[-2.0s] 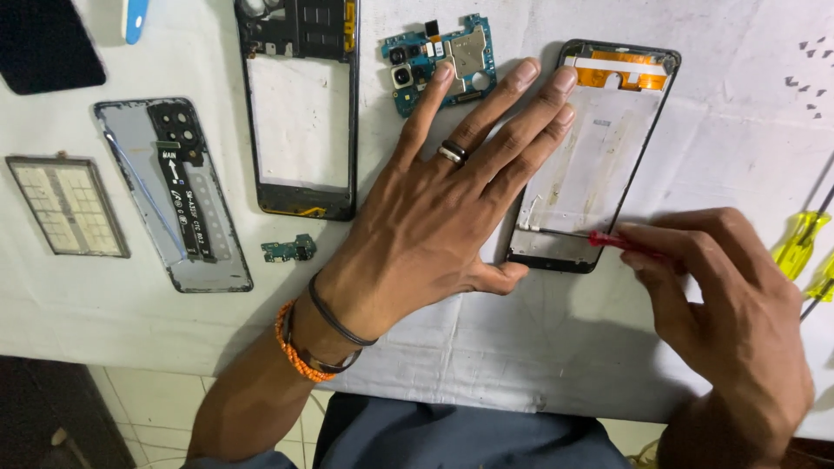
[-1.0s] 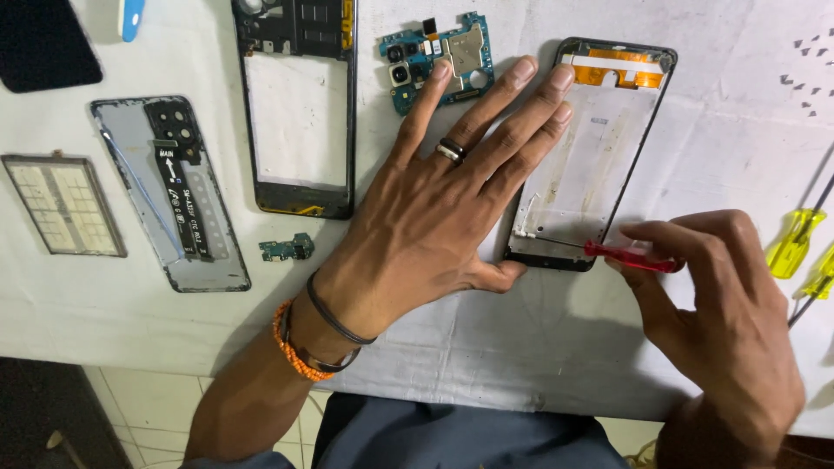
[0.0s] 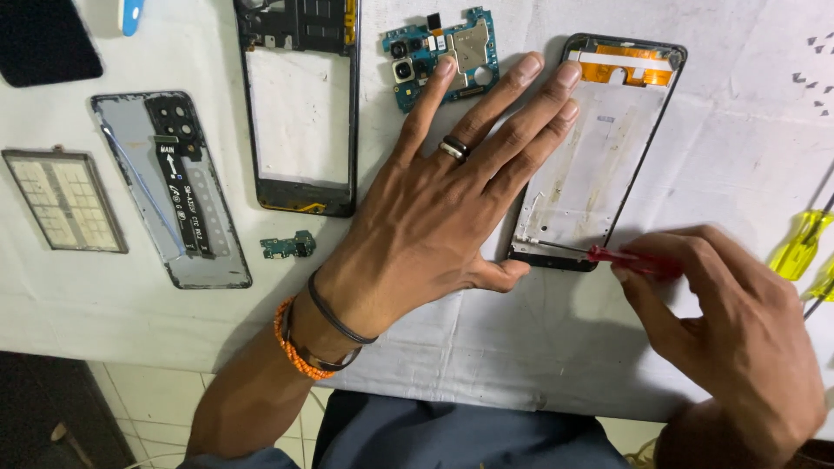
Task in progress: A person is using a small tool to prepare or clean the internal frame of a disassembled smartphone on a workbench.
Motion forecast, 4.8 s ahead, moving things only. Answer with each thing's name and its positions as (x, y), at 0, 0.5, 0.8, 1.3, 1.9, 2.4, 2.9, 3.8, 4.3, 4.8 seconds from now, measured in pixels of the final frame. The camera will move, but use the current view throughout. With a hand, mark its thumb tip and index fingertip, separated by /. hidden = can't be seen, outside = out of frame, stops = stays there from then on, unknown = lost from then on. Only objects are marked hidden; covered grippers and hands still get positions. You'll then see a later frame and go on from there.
small red-handled screwdriver: (602, 255) (601, 257) (601, 261) (600, 258) (645, 239) (621, 218) (620, 214) (622, 210) (623, 212) (616, 227)
right hand: (628, 272)/(628, 250) (624, 269)/(630, 259) (632, 278)/(628, 262) (622, 272)/(622, 255) (669, 237)/(665, 225) (658, 214)/(640, 212) (635, 215)/(649, 202) (645, 211)/(660, 205) (641, 213)/(653, 189) (640, 232)/(642, 228)

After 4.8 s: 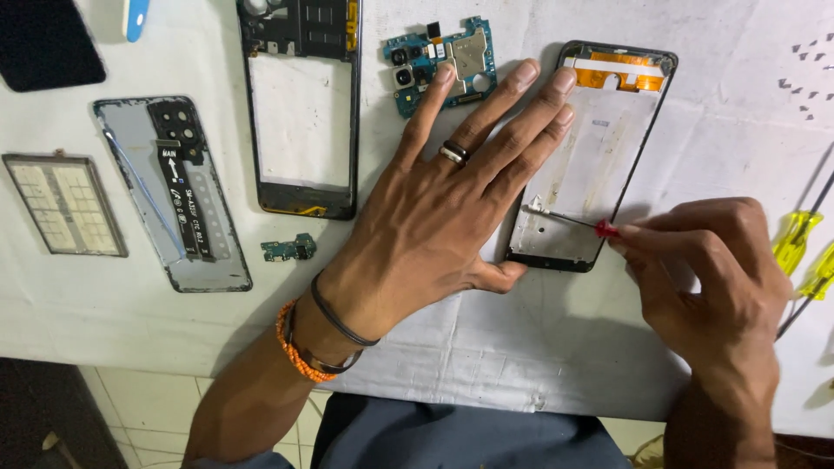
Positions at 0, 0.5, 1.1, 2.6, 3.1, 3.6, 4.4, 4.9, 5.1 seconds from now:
small red-handled screwdriver: (606, 229) (610, 230) (646, 236) (607, 217) (608, 209) (610, 212) (608, 221) (639, 226) (622, 219)
left hand: (524, 283)/(570, 108) (527, 280)/(572, 105) (525, 279)/(572, 106) (525, 280)/(571, 108) (525, 283)/(569, 106) (527, 279)/(573, 107) (527, 277)/(575, 105) (523, 275)/(585, 122) (526, 271)/(576, 118)
right hand: (629, 234)/(630, 230) (642, 228)/(623, 217) (649, 217)/(650, 213) (624, 219)/(625, 204) (643, 214)/(645, 196) (663, 211)/(646, 202) (629, 221)/(639, 219) (672, 228)/(675, 223) (675, 238)/(633, 210)

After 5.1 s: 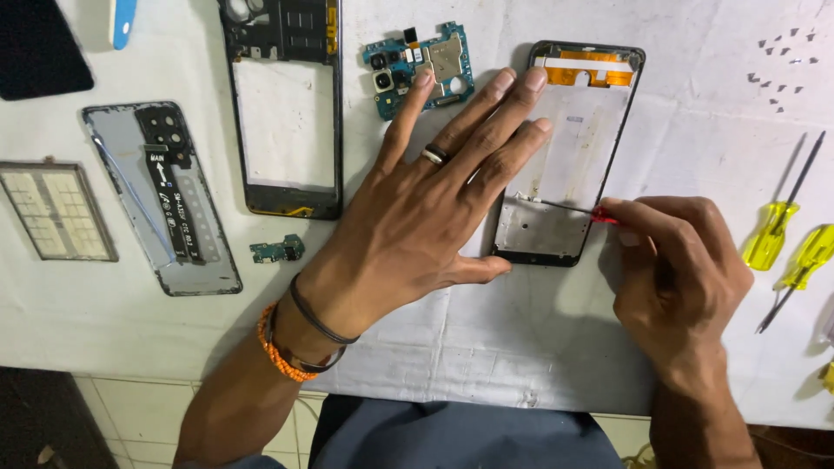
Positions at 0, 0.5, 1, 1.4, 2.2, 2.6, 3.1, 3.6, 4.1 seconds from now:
small red-handled screwdriver: (601, 215) (594, 214) (596, 211) (596, 205) (588, 207) (590, 211) (595, 218) (604, 222) (591, 250)
left hand: (509, 269)/(548, 116) (508, 267)/(546, 118) (506, 267)/(543, 117) (505, 266)/(541, 117) (507, 270)/(546, 118) (505, 269)/(544, 117) (505, 269)/(543, 119) (510, 282)/(545, 118) (551, 215)/(527, 222)
right hand: (652, 232)/(610, 205) (646, 229)/(600, 205) (651, 218)/(605, 205) (599, 222)/(615, 190) (632, 213)/(592, 201) (662, 223)/(600, 206) (642, 218)/(599, 215) (651, 230)/(612, 218) (620, 269)/(588, 244)

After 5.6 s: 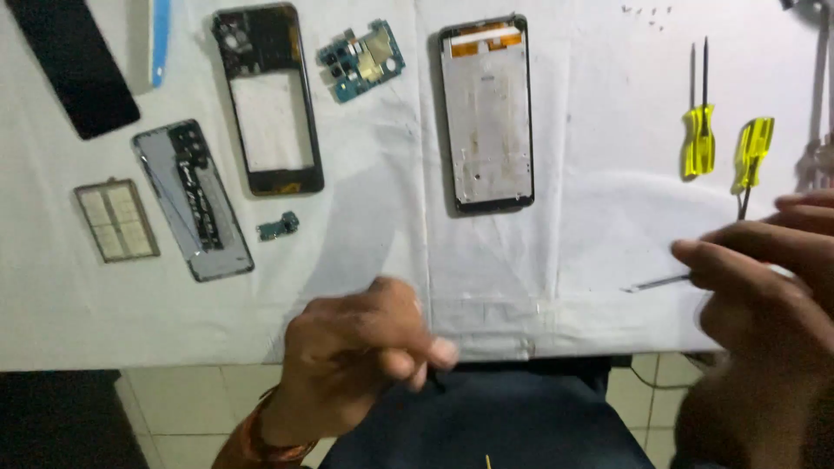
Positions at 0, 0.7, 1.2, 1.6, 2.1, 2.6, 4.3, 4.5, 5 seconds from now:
small red-handled screwdriver: (680, 279) (602, 293) (578, 316) (782, 264) (628, 315) (703, 314) (607, 250) stops
left hand: (406, 355)/(425, 348) (545, 320)/(536, 286) (553, 326)/(538, 331) (433, 328)/(447, 356) (573, 330)/(587, 291) (508, 309)/(512, 315) outside outside outside
right hand: (742, 249)/(700, 235) (618, 277)/(593, 271) (613, 289)/(580, 300) (779, 269)/(729, 258) (653, 307)/(619, 281) (738, 303)/(730, 278) (623, 254)/(600, 243) stops

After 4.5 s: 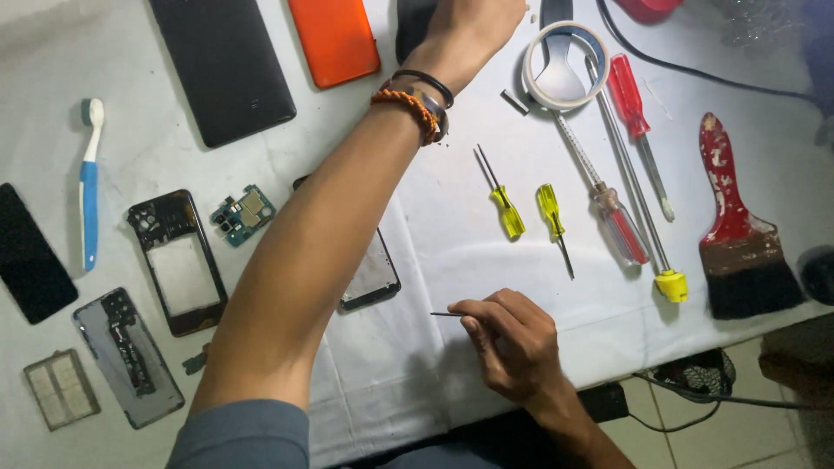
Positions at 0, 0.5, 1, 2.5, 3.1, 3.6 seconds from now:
small red-handled screwdriver: (459, 315) (459, 315) (477, 277) (387, 269) (393, 267) (397, 264)
left hand: (553, 20)/(533, 26) (553, 14)/(532, 26) (422, 61)/(408, 86) (371, 329)/(324, 239) stops
right hand: (468, 316)/(454, 309) (467, 315)/(455, 311) (492, 279)/(469, 264) (407, 254)/(384, 260) (407, 260)/(389, 262) (416, 254)/(401, 258)

